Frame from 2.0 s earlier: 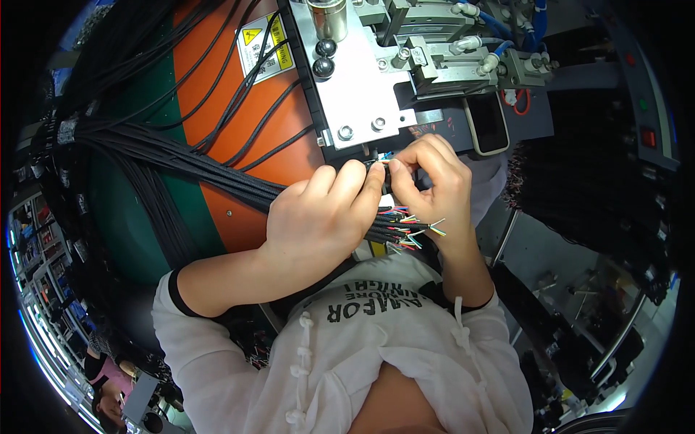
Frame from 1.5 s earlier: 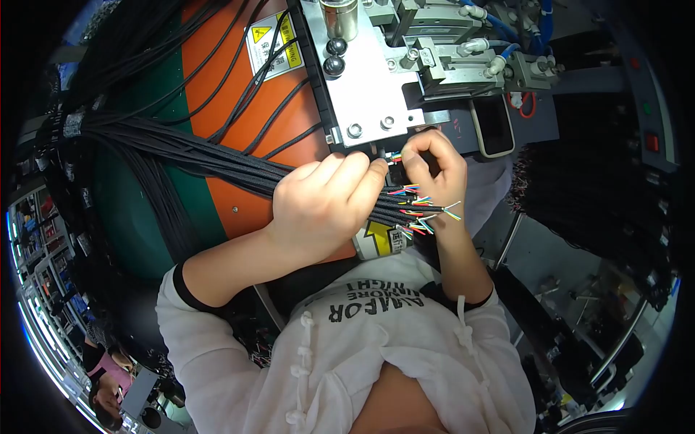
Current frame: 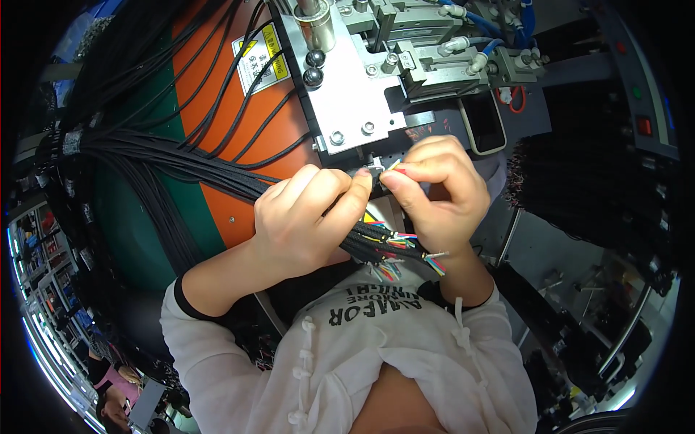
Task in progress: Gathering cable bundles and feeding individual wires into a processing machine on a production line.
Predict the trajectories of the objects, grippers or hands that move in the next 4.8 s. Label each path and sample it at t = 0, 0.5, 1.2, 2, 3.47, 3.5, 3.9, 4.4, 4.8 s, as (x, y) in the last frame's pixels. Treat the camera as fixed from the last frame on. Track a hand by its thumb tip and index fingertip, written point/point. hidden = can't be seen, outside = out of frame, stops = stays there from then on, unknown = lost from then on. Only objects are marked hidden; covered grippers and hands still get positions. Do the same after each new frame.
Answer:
black cable with colored wires: hidden hidden hidden (371, 197) (374, 164) (374, 164) (376, 165) (366, 167) hidden
left hand: (357, 206)/(364, 175) (350, 201)/(379, 173) (353, 191)/(366, 168) (356, 201)/(363, 176) (348, 204)/(375, 173) (347, 204)/(375, 173) (347, 198)/(373, 169) (337, 198)/(344, 178) (367, 198)/(372, 173)
right hand: (383, 180)/(399, 174) (394, 170)/(402, 167) (387, 159)/(393, 159) (380, 220)/(386, 202) (390, 165)/(399, 164) (390, 164)/(398, 163) (389, 159)/(396, 160) (389, 154)/(396, 153) (393, 207)/(405, 189)

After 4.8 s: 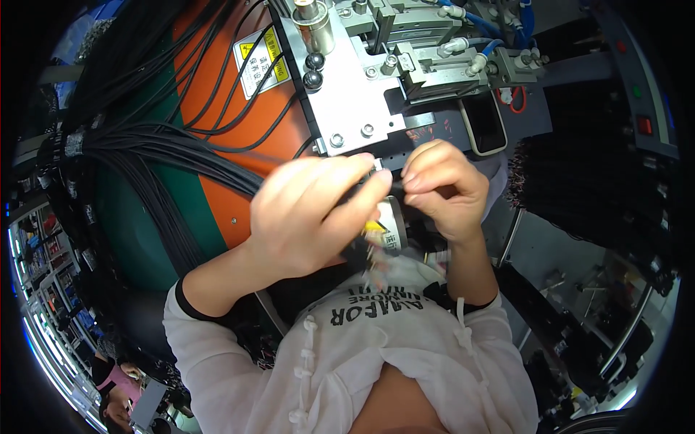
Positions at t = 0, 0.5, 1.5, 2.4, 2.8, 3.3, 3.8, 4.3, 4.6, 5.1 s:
bundle of black cables: (220, 169) (221, 175) (226, 182) (226, 182) (220, 178) (215, 177) (208, 175) (218, 176) (222, 178) (223, 187)
black cable with colored wires: (395, 186) (380, 183) (375, 165) (375, 164) (364, 162) hidden hidden hidden hidden hidden
black cable with colored wires: hidden hidden hidden hidden hidden hidden (389, 190) (374, 180) (383, 175) (374, 166)
left hand: (368, 198)/(373, 173) (366, 200)/(357, 182) (352, 206)/(381, 167) (353, 196)/(368, 166) (353, 185)/(363, 170) (332, 192)/(332, 182) (364, 210)/(375, 191) (359, 197)/(355, 184) (353, 199)/(363, 178) (350, 201)/(376, 169)
right hand: (394, 207)/(406, 189) (379, 175)/(396, 162) (392, 164)/(399, 166) (392, 159)/(400, 161) (387, 156)/(393, 156) (381, 169)/(385, 162) (394, 207)/(402, 190) (375, 183)/(390, 176) (393, 179)/(403, 178) (391, 164)/(398, 166)

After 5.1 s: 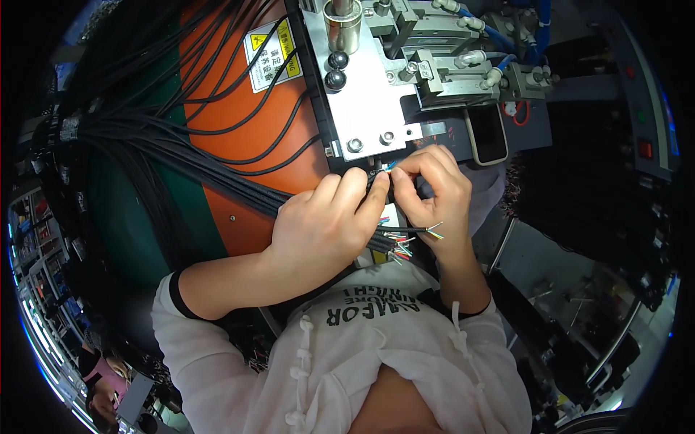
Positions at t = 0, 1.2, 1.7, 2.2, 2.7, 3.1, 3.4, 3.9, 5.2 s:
bundle of black cables: (225, 182) (222, 168) (224, 171) (226, 172) (223, 180) (224, 175) (221, 174) (227, 173) (223, 181)
black cable with colored wires: hidden (407, 211) (391, 195) (394, 181) (382, 169) (384, 168) (373, 171) hidden hidden
black cable with colored wires: hidden hidden hidden hidden hidden hidden hidden (395, 198) (380, 170)
left hand: (354, 204)/(383, 174) (375, 223)/(388, 202) (374, 208)/(377, 188) (359, 205)/(381, 178) (354, 203)/(384, 172) (355, 197)/(376, 172) (346, 197)/(353, 182) (378, 218)/(384, 195) (353, 210)/(379, 176)
right hand: (398, 169)/(405, 172) (397, 219)/(409, 206) (384, 197)/(396, 179) (402, 187)/(411, 183) (398, 169)/(403, 169) (396, 165)/(400, 167) (396, 160)/(403, 160) (396, 207)/(408, 188) (398, 167)/(404, 169)

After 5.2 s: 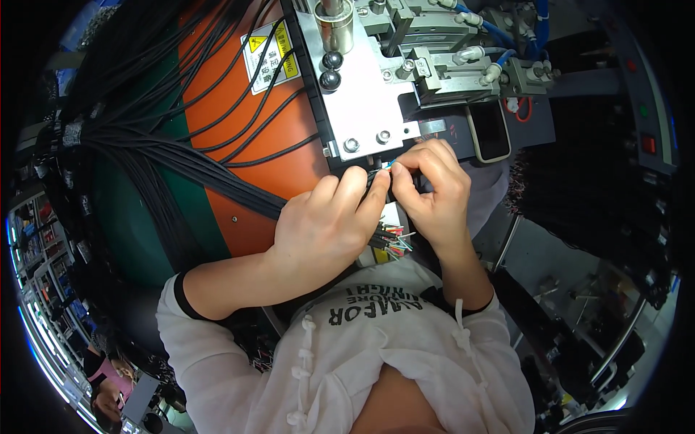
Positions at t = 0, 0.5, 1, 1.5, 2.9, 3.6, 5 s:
bundle of black cables: (225, 182) (222, 178) (222, 174) (223, 179) (226, 182) (223, 176) (225, 168)
black cable with colored wires: hidden hidden hidden (407, 213) (383, 168) hidden hidden
left hand: (355, 210)/(380, 175) (351, 192)/(355, 181) (340, 201)/(347, 183) (375, 227)/(385, 199) (355, 209)/(384, 170) (339, 193)/(347, 176) (363, 203)/(368, 186)
right hand: (399, 166)/(405, 167) (395, 159)/(402, 161) (372, 208)/(374, 183) (399, 225)/(420, 209) (401, 163)/(407, 165) (386, 173)/(394, 163) (392, 180)/(409, 182)

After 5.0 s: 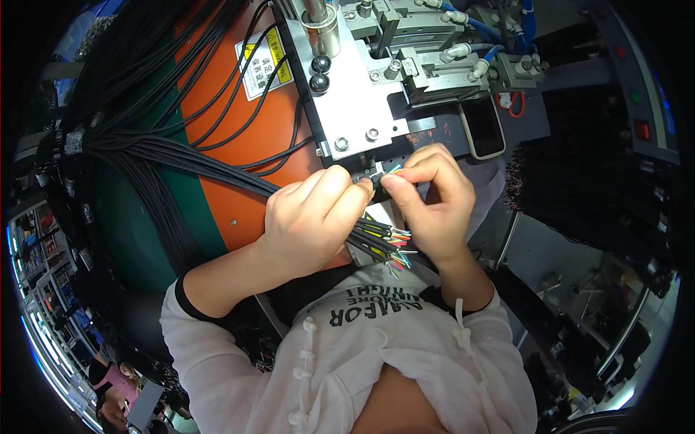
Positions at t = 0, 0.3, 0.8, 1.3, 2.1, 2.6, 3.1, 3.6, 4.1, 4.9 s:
black cable with colored wires: hidden hidden hidden hidden (385, 190) (381, 178) (378, 166) (382, 168) hidden hidden
black cable with colored wires: hidden hidden hidden hidden hidden hidden hidden hidden (372, 205) (379, 185)
left hand: (358, 202)/(361, 185) (357, 201)/(368, 180) (352, 205)/(377, 172) (349, 196)/(360, 176) (368, 206)/(368, 184) (353, 199)/(369, 175) (349, 209)/(382, 176) (353, 196)/(369, 173) (351, 196)/(362, 174) (365, 207)/(365, 189)
right hand: (385, 179)/(401, 179) (395, 186)/(408, 186) (393, 167)/(400, 170) (384, 163)/(392, 162) (383, 191)/(396, 177) (398, 176)/(408, 176) (395, 166)/(402, 168) (389, 164)/(394, 166) (390, 203)/(395, 192) (391, 183)/(402, 180)

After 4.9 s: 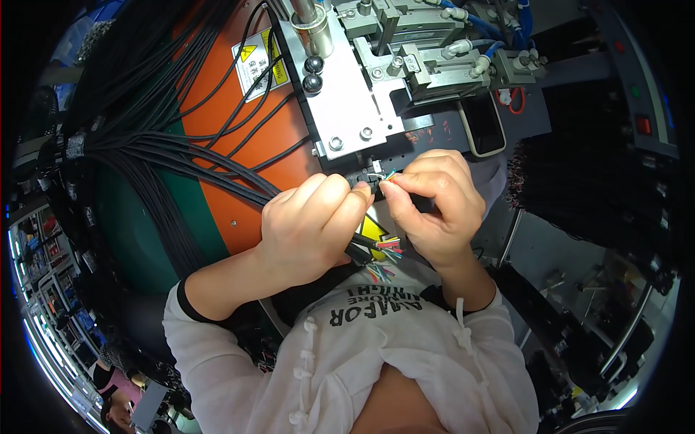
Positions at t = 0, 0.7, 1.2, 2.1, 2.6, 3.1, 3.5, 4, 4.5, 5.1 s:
black cable with colored wires: (376, 184) (374, 166) (379, 167) hidden hidden hidden hidden hidden hidden hidden
black cable with colored wires: hidden hidden hidden (368, 189) (377, 186) (388, 176) (373, 167) (366, 169) hidden hidden
black cable with colored wires: hidden hidden hidden hidden hidden hidden hidden hidden (392, 193) (373, 179)
left hand: (362, 207)/(361, 189) (349, 215)/(380, 173) (352, 198)/(369, 168) (370, 205)/(374, 181) (367, 204)/(359, 190) (354, 212)/(376, 181) (350, 213)/(374, 172) (345, 198)/(356, 178) (372, 209)/(374, 188) (357, 200)/(359, 185)
right hand: (388, 182)/(399, 179) (393, 165)/(399, 166) (387, 165)/(394, 164) (389, 209)/(393, 193) (380, 189)/(391, 178) (397, 177)/(406, 174) (390, 164)/(396, 167) (387, 157)/(394, 157) (384, 206)/(394, 187) (386, 179)/(398, 175)

